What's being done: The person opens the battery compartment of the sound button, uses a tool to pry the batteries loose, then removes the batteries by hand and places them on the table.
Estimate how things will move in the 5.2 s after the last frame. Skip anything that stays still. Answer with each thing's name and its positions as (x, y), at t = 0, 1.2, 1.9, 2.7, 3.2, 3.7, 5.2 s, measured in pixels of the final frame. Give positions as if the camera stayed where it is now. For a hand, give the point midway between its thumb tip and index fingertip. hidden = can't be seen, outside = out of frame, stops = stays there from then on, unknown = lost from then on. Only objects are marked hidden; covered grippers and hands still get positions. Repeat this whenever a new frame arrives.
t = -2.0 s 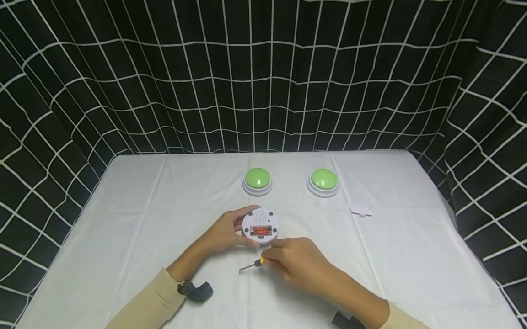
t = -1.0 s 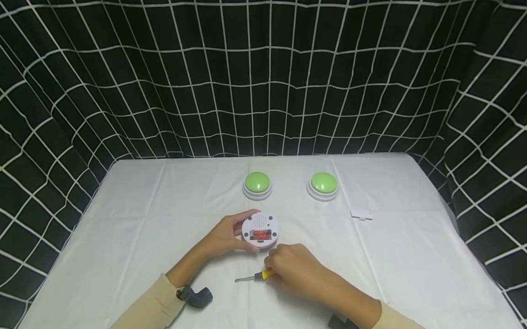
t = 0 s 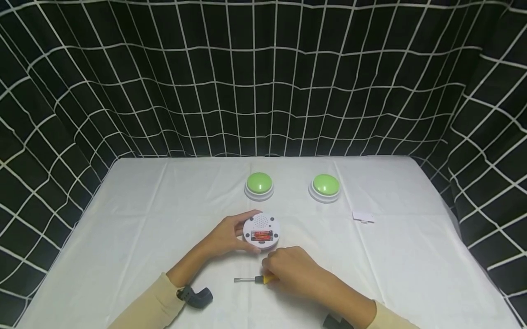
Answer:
red AAA battery: (262, 233) (262, 234) (262, 233) (268, 231) (283, 225) (317, 215) (335, 222)
right hand: (280, 270) (282, 226) (282, 227) (287, 226) (301, 220) (331, 213) (347, 218)

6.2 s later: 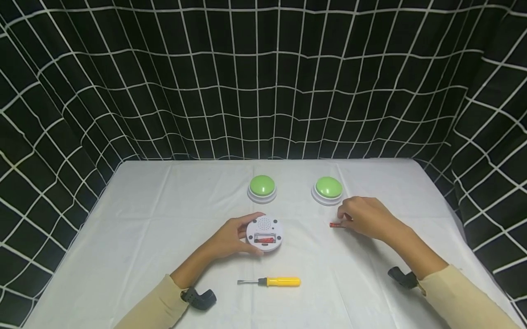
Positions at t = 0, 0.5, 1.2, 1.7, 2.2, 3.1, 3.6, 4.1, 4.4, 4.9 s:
red AAA battery: (265, 240) (265, 240) (265, 240) (265, 241) (264, 240) (265, 239) (271, 236) (297, 233) (316, 234) (336, 234)
right hand: (344, 219) (320, 220) (287, 232) (281, 234) (283, 233) (283, 231) (290, 229) (312, 228) (329, 230) (347, 228)

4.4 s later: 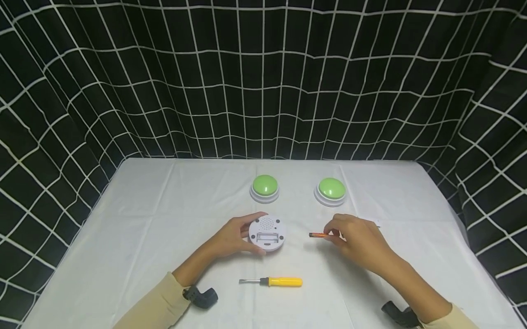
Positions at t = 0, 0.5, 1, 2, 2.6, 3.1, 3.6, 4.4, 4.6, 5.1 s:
round white sound button with pink top: (267, 233) (267, 232) (267, 233) (267, 233) (267, 234) (267, 232) (253, 222) (215, 188) stops
red AAA battery: (319, 235) (339, 235) (341, 233) stops
left hand: (277, 226) (277, 226) (276, 226) (277, 226) (277, 226) (277, 226) (264, 216) (229, 185) stops
right hand: (332, 231) (350, 230) (350, 227) (348, 225) (307, 221) (287, 226) (273, 217) (240, 186) (238, 186) (237, 191)

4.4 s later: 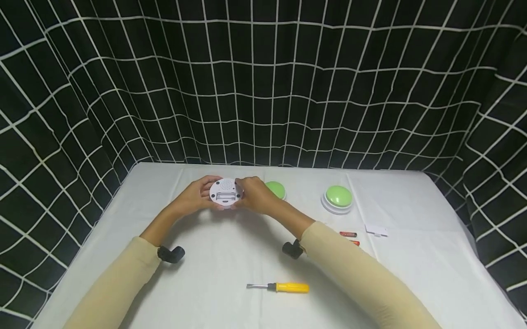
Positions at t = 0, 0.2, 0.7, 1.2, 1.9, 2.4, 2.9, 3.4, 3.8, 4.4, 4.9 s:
round white sound button with green top: (275, 191) (275, 191) (275, 191) (275, 191) (275, 191) (274, 194) (274, 194) (276, 193) (279, 194) (282, 202) (283, 207)
left hand: (238, 190) (236, 189) (234, 191) (233, 188) (258, 178) (279, 185) (284, 192) (287, 192) (288, 191) (287, 192) (285, 196)
right hand: (248, 191) (246, 191) (245, 196) (250, 188) (283, 183) (291, 188) (289, 196) (291, 195) (294, 192) (296, 203) (299, 209)

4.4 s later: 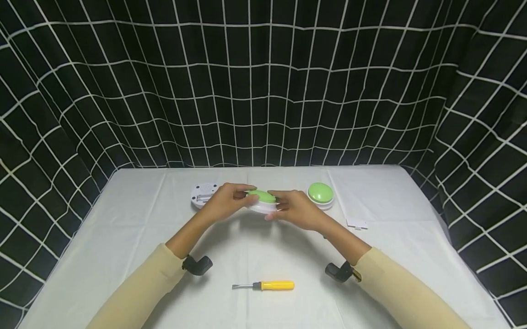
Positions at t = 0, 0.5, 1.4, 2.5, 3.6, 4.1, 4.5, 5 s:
round white sound button with green top: (262, 201) (262, 205) (257, 220) (262, 227) (260, 236) (259, 240) stops
white battery cover: hidden hidden (254, 227) (265, 234) (260, 243) stops
left hand: (269, 191) (267, 195) (264, 205) (268, 211) (270, 231) stops
right hand: (277, 201) (281, 207) (279, 219) (283, 226) (285, 220) (274, 225) (273, 232) (272, 241)

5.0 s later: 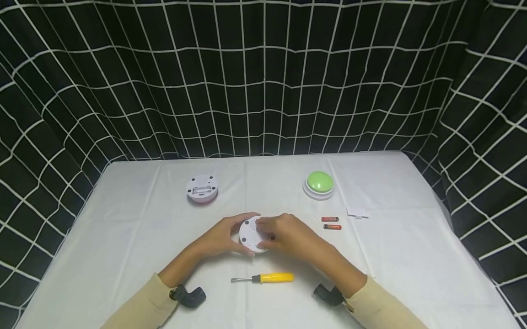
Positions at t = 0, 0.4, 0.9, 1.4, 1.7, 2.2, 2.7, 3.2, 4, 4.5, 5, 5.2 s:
white battery cover: (259, 240) (257, 241) (255, 240) (255, 240) (255, 239) (256, 240) (254, 239) (277, 228) (334, 222) (354, 223) stops
right hand: (271, 234) (275, 237) (276, 237) (272, 235) (274, 232) (278, 230) (278, 231) (299, 224) (348, 218) (366, 221) (367, 224) (366, 225)

